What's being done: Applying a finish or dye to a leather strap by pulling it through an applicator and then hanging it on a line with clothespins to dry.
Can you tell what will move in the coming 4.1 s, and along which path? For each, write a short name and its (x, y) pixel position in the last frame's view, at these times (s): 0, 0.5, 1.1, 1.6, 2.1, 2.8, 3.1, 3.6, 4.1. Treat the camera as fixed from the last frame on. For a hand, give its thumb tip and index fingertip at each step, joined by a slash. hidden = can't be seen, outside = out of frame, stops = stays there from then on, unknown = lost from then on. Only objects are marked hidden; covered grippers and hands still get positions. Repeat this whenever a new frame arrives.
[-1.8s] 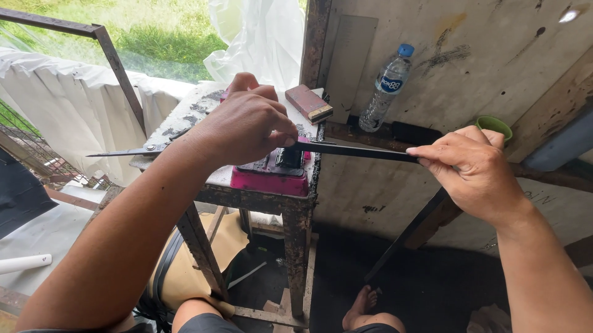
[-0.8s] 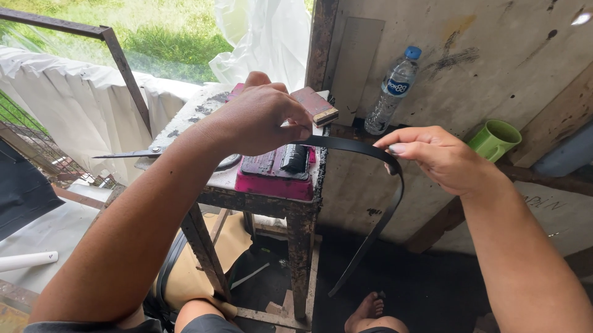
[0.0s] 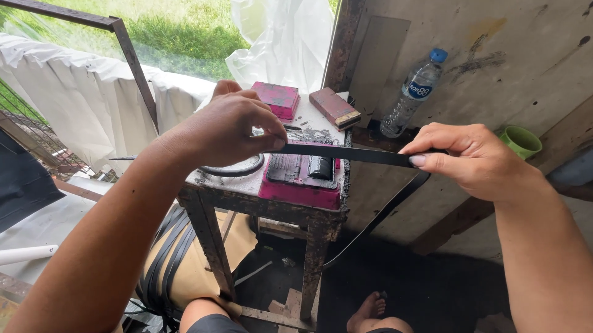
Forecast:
black leather strap: (394, 160) (374, 163) (411, 167) (443, 175) (474, 169) (503, 158) (485, 150) (477, 148) (472, 165)
left hand: (285, 147)/(286, 145) (269, 143)/(269, 146) (307, 153)/(305, 153) (327, 156)/(319, 158) (348, 160)/(347, 159) (343, 145)/(336, 151) (330, 143)/(325, 142) (336, 145)/(332, 144) (343, 141)/(342, 143)
right hand: (417, 160)/(402, 156) (389, 167)/(376, 160) (426, 169)/(416, 164) (455, 175)/(450, 171) (490, 166)/(483, 165) (497, 113)/(499, 109) (478, 107)/(479, 102) (476, 115)/(475, 106) (475, 132)/(468, 117)

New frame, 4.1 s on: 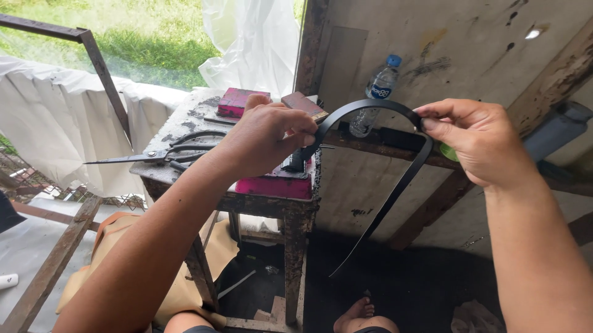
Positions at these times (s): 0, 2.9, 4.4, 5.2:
black leather strap: (424, 153) outside hidden hidden
left hand: (312, 138)/(312, 140) outside unknown
right hand: (425, 125)/(419, 112) outside unknown

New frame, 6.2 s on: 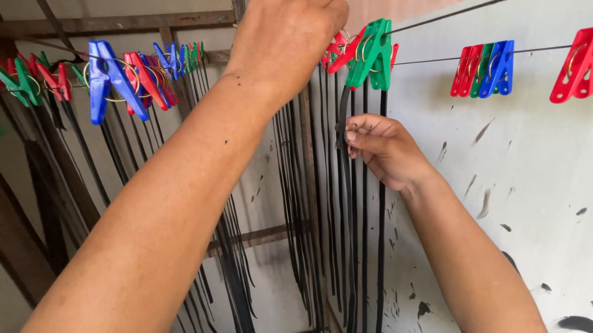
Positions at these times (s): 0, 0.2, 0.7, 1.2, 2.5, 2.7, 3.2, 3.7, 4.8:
black leather strap: (350, 222) (358, 215) (369, 221) (359, 221) (333, 200) (328, 201) (325, 194) (325, 207) (327, 218)
red clothespin: (345, 54) (356, 46) (346, 72) (338, 58) (322, 49) (315, 49) (315, 49) (313, 49) hidden
left hand: (294, 32)/(319, 35) (302, 30)/(317, 44) (300, 31)/(315, 46) (304, 37)/(325, 40) (321, 34)/(306, 35) (315, 37)/(301, 46) (313, 36)/(299, 37) (311, 36)/(302, 39) (304, 83)/(302, 96)
right hand: (348, 138)/(348, 130) (352, 134)/(350, 127) (353, 124)/(347, 116) (351, 118)/(346, 111) (351, 170)/(327, 171) (346, 184)/(323, 182) (344, 197)/(325, 196) (341, 206)/(321, 207) (343, 226)/(324, 226)

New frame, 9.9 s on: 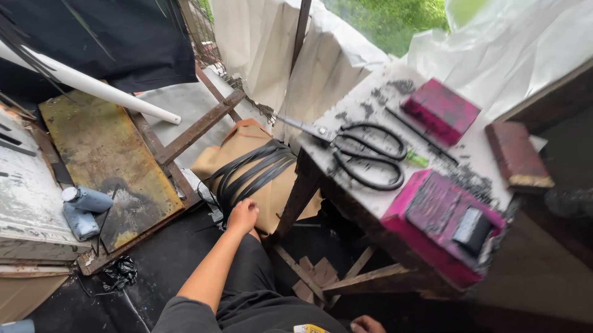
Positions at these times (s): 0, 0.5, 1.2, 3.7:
black leather strap: hidden (270, 175) (266, 181) (231, 252)
left hand: (256, 208)/(256, 205) (258, 197)/(252, 189) (255, 202)/(252, 200) (109, 157)/(117, 159)
right hand: (351, 324)/(351, 326) (334, 332)/(332, 332) (311, 312)/(309, 311) outside

